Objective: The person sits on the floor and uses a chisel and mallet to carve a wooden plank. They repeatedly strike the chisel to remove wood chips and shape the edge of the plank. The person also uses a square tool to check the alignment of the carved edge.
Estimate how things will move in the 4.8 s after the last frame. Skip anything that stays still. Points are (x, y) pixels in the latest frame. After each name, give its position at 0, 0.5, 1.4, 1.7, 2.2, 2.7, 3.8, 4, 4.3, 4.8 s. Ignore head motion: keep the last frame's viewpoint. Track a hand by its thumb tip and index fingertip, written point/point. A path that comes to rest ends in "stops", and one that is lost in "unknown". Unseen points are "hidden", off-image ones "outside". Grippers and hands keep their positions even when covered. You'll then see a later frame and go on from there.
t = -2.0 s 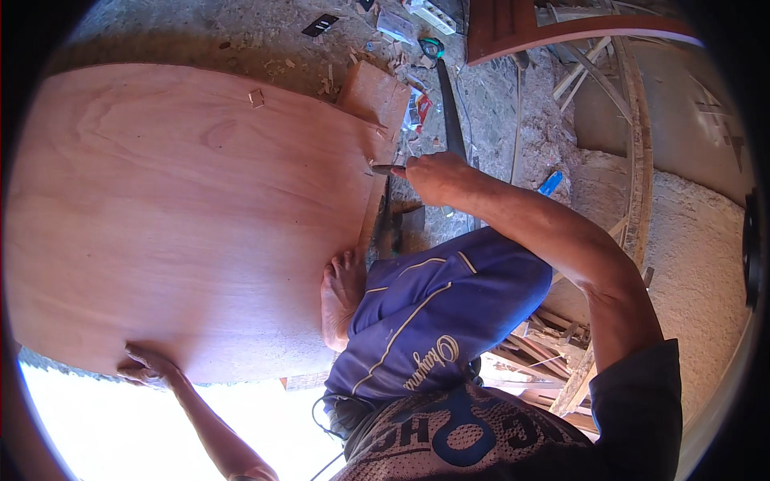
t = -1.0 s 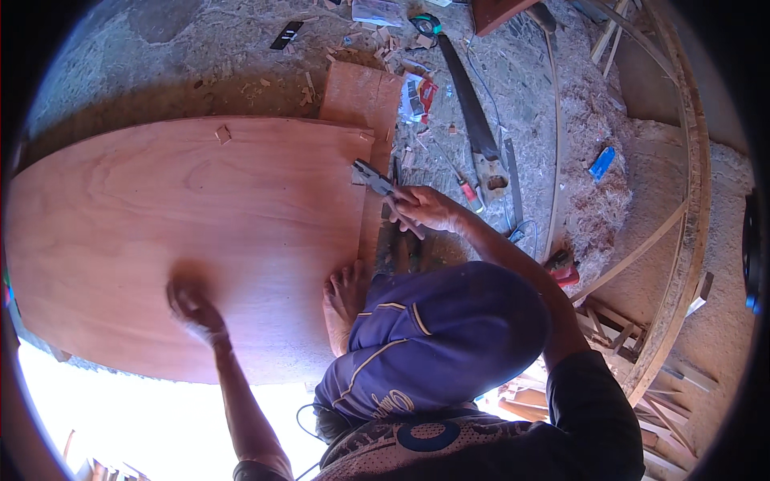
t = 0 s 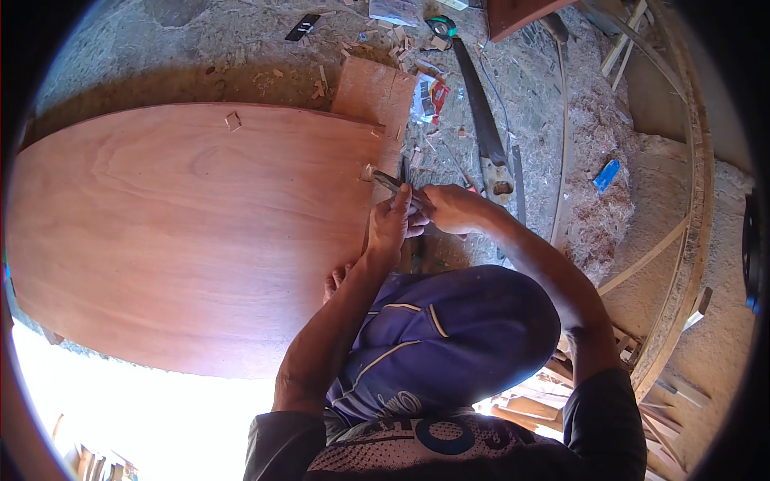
pliers with reddish handles: (398, 188) (383, 172) (390, 172) (383, 171) (396, 177) (379, 170) (375, 181) stops
left hand: (407, 184)/(419, 203) (384, 173)/(408, 181) (347, 104)/(330, 100) (340, 103)/(324, 106) (349, 103)/(331, 109) (341, 103)/(323, 108) (337, 107)/(321, 101) (335, 109)/(322, 99) (336, 108)/(321, 100) (338, 109)/(321, 105)
right hand: (429, 209)/(431, 206) (417, 185)/(423, 192) (405, 190)/(411, 184) (397, 187)/(406, 183) (410, 201)/(407, 187) (404, 190)/(403, 185) (385, 196)/(396, 181) (386, 192)/(399, 175) (390, 194)/(398, 181) (403, 201)/(400, 193)

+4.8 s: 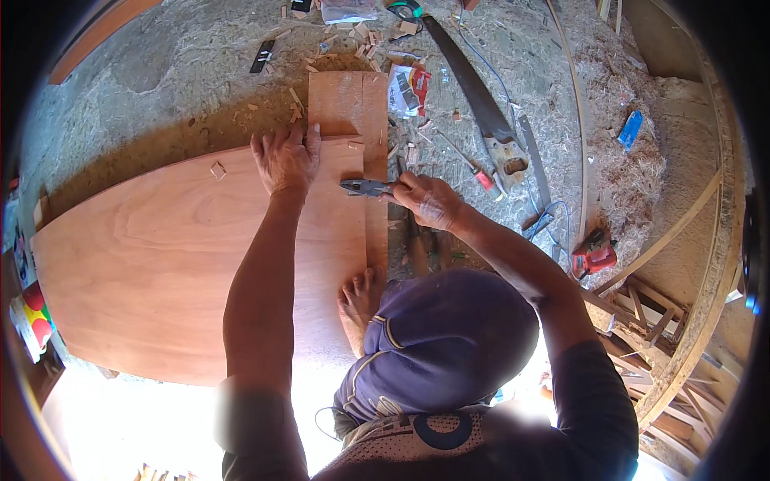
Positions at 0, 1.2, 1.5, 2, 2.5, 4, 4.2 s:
pliers with reddish handles: (374, 189) (476, 183) stops
wooden-handled chisel: hidden (413, 206) (412, 224) (330, 161) (361, 172) (334, 187) (343, 179)
hatchet with wooden handle: hidden (443, 230) (461, 236) (443, 234) (436, 261) (482, 278) (484, 276)
left hand: (316, 128)/(301, 126) (399, 232)/(420, 223) (415, 223)/(431, 208) (358, 140)/(340, 124) (401, 154)/(385, 147) (365, 160)/(350, 159) (379, 158)/(365, 162)
right hand: (407, 202)/(401, 194) (404, 254)/(417, 231) (447, 244)/(440, 234) (426, 251)/(439, 237) (419, 280)/(422, 267) (461, 285)/(474, 234) (458, 293)/(474, 238)

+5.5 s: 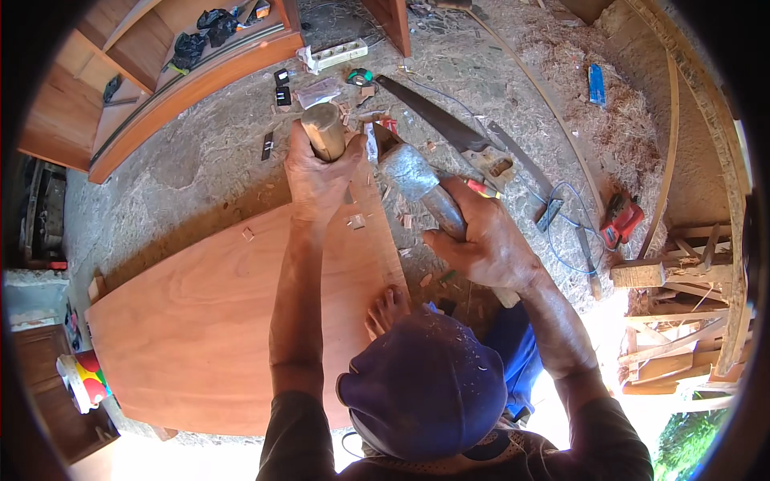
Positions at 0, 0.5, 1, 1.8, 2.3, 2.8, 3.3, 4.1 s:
wooden-handled chisel: (333, 153) (335, 177) (337, 176) (329, 176) (326, 178) (337, 169) (331, 174) (349, 164)
hatchet with wooden handle: (433, 198) (454, 211) (549, 84) (436, 195) (425, 85) (410, 95) (415, 135) (446, 200)
left hand: (357, 139)/(331, 121) (356, 155)/(348, 162) (361, 159)/(353, 163) (352, 158)/(345, 167) (354, 161)/(346, 165) (360, 152)/(353, 160) (357, 156)/(350, 165) (372, 160)/(355, 149)
right hand: (434, 239)/(434, 195) (449, 248)/(450, 207) (460, 129)/(477, 57) (438, 231)/(438, 188) (418, 158)/(414, 92) (413, 141)/(420, 101) (429, 173)/(431, 127) (443, 236)/(448, 201)

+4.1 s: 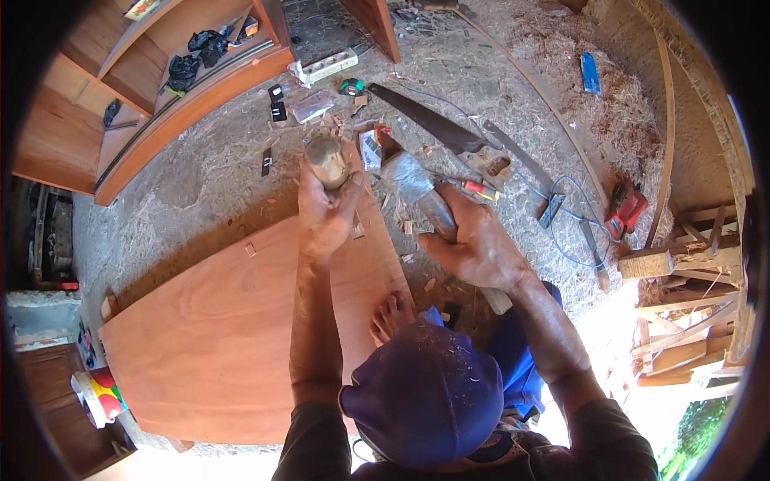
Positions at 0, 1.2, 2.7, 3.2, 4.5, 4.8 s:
wooden-handled chisel: (333, 177) (296, 220) (320, 202) (341, 219) (328, 222) (378, 148)
hatchet with wooden handle: (431, 204) (449, 238) (359, 173) (374, 192) (368, 199) (466, 256)
left hand: (355, 171)/(338, 161) (287, 192)/(284, 202) (336, 172)/(316, 163) (357, 188)/(343, 177) (347, 177)/(331, 170) (407, 152)/(389, 130)
right hand: (430, 241)/(434, 206) (442, 268)/(447, 241) (385, 204)/(375, 154) (408, 223)/(400, 189) (406, 234)/(396, 202) (453, 273)/(459, 257)

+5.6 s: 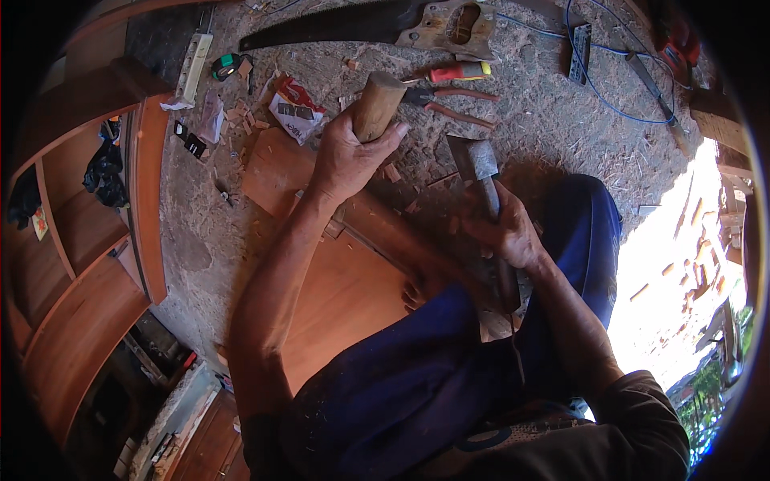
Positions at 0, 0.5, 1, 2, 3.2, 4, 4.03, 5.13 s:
wooden-handled chisel: (365, 132) (373, 138) (383, 142) (389, 137) (360, 155) (381, 142) stops
hatchet with wooden handle: (486, 191) (486, 190) (453, 116) (539, 88) (569, 92) (543, 81) (485, 100) (462, 130)
left hand: (402, 131)/(389, 120) (410, 136)/(397, 127) (414, 138)/(402, 125) (416, 140)/(404, 126) (394, 152)/(383, 140) (410, 142)/(398, 128) (411, 141)/(399, 126) (415, 146)/(398, 137)
right hand: (466, 223)/(469, 198) (470, 223)/(471, 188) (475, 138)/(471, 89) (514, 119)/(520, 92) (497, 131)/(509, 92) (486, 125)/(492, 85) (473, 133)/(478, 90) (470, 160)/(468, 117)

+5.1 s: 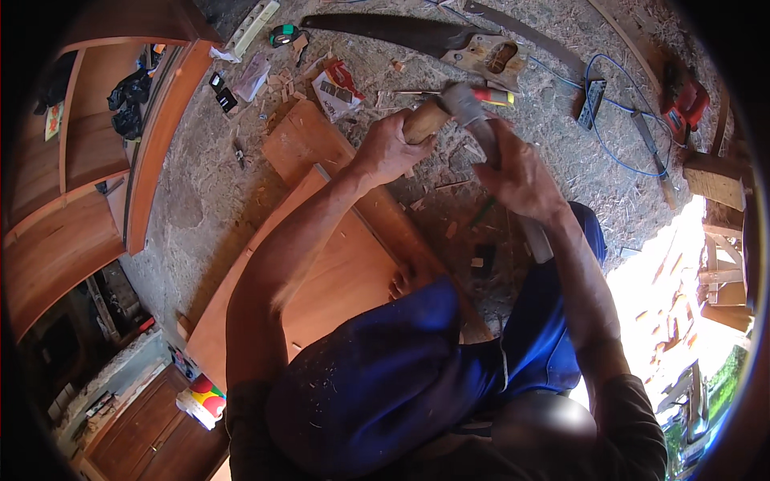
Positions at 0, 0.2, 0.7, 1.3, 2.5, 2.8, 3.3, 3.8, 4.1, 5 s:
wooden-handled chisel: (407, 136) (365, 151) (261, 180) (277, 212) (281, 223) (290, 210) (275, 211) (266, 200) (271, 202) (259, 237)
hatchet with wooden handle: (484, 136) (503, 149) (488, 196) (458, 226) (346, 221) (188, 224) (345, 207) (387, 206) (383, 215) (300, 226)
left hand: (439, 144)/(425, 135) (409, 158)/(397, 152) (274, 153)/(256, 151) (287, 181)/(278, 193) (285, 195)/(276, 205) (305, 185)/(295, 193) (276, 188)/(258, 176) (270, 166)/(264, 181) (278, 173)/(272, 186) (251, 216)/(245, 214)
right hand: (486, 161)/(490, 128) (494, 174)/(499, 151) (472, 215)/(475, 197) (443, 254)/(447, 227) (377, 258)/(358, 215) (239, 274)/(180, 224) (371, 253)/(351, 197) (397, 262)/(385, 196) (393, 268)/(382, 206) (354, 247)/(329, 216)

